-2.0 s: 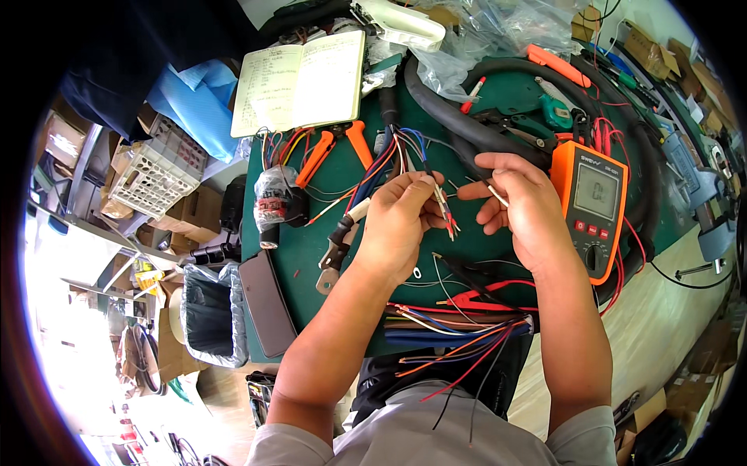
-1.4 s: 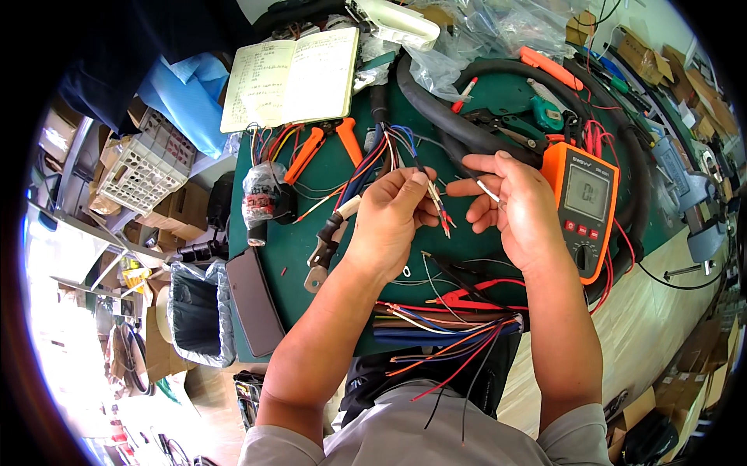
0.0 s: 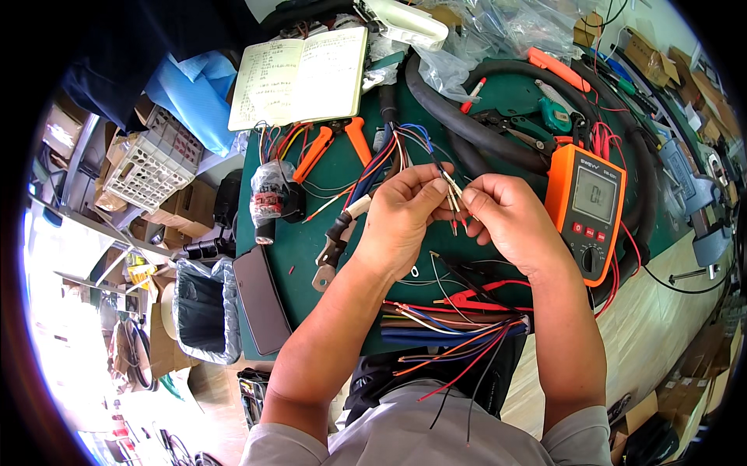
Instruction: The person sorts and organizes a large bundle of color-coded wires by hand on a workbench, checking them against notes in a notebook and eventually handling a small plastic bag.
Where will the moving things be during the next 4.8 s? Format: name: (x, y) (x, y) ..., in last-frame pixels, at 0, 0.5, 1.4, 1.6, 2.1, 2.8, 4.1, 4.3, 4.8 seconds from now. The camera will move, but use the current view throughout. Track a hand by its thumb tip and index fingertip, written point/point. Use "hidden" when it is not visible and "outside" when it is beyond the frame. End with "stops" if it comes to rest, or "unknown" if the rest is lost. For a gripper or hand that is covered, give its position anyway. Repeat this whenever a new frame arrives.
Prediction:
multicolored wire bundle with white sleeves and terminals: (420, 162) (417, 162) (416, 165) (418, 166) (419, 166) (419, 164) (410, 168) (405, 167) (423, 169)

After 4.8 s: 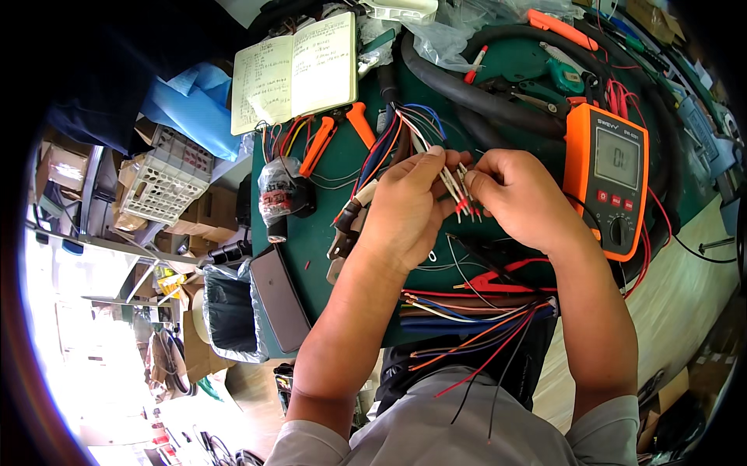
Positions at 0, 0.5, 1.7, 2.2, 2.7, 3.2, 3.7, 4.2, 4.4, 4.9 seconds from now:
left hand: (433, 146)/(455, 157) (429, 152)/(449, 157) (434, 144)/(461, 151) (433, 145)/(453, 149) (433, 148)/(451, 153) (439, 152)/(444, 164) (436, 162)/(449, 173) (439, 168)/(449, 175) stops
right hand: (472, 177)/(477, 188) (488, 161)/(504, 181) (463, 165)/(453, 146) (446, 173)/(454, 187) (447, 175)/(459, 188) (448, 170)/(461, 186) (448, 185)/(463, 196) (445, 191)/(462, 197) (444, 192)/(459, 198) (442, 199)/(450, 198)

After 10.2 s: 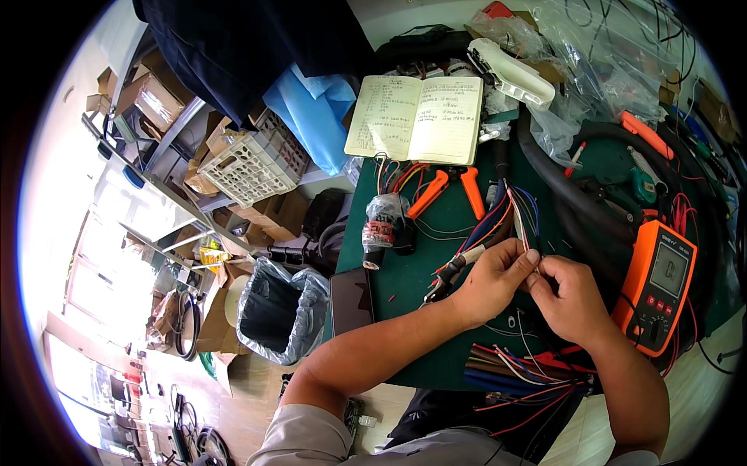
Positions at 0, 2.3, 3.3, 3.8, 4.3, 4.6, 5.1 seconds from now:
multicolored wire bundle with white sleeves and terminals: (519, 224) (520, 223) (520, 224) (521, 232) (517, 232) (515, 234) (510, 248)
left hand: (534, 251)/(538, 265) (535, 252)/(537, 265) (535, 253)/(536, 266) (530, 247)/(530, 267) (529, 248)/(530, 267) (519, 235)/(529, 245) (486, 246)/(479, 236)
right hand: (532, 279)/(540, 283) (531, 279)/(539, 283) (532, 277)/(541, 280) (530, 276)/(539, 283) (527, 275)/(535, 281) (550, 262)/(560, 256) (533, 351)/(545, 351)

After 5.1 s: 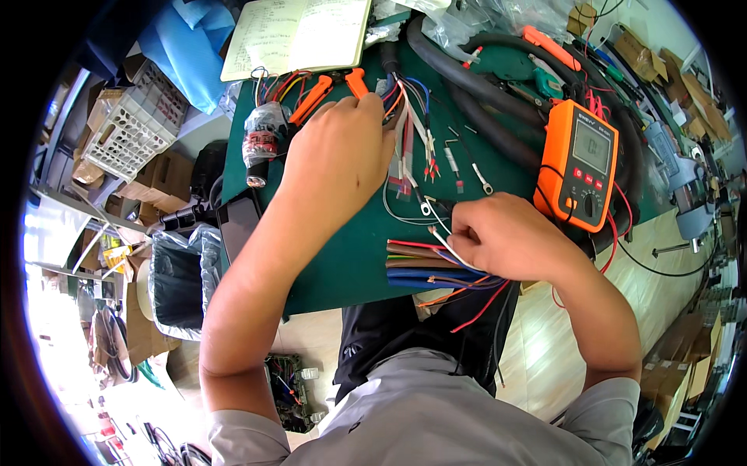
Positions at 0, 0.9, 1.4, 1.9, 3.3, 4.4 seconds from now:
multicolored wire bundle with stripped ends: (458, 267) (478, 268) (469, 263) (477, 265) (481, 270) (486, 275)
black alligator clip test lead: (445, 210) (445, 210) (495, 196) hidden (520, 204) (500, 214)
left hand: (380, 128)/(370, 120) (479, 191)/(476, 191) (471, 197)/(470, 199) (483, 212)/(481, 218) (486, 221)/(479, 226) (477, 208)/(473, 216)
right hand: (459, 240)/(472, 239) (497, 213)/(513, 171) (492, 224)/(501, 188) (496, 218)/(495, 196) (521, 219)/(523, 200) (487, 382)/(487, 407)

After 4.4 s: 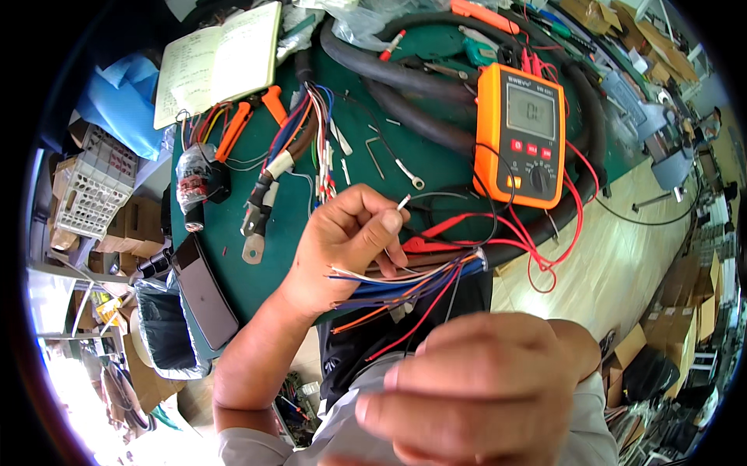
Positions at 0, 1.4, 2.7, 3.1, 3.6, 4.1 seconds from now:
multicolored wire bundle with stripped ends: (409, 285) (386, 279) (423, 270) (422, 261) (424, 264) (422, 267)
left hand: (393, 212)/(395, 220) (348, 187)/(371, 194) (363, 197)/(380, 192) (372, 211)/(380, 192) (371, 206)/(372, 199) (378, 211)/(385, 196)
right hand: (380, 418)/(344, 455) (443, 283)/(437, 246) (444, 246)/(451, 239) (445, 230)/(446, 224) (461, 238)/(460, 235) (458, 243)/(460, 238)

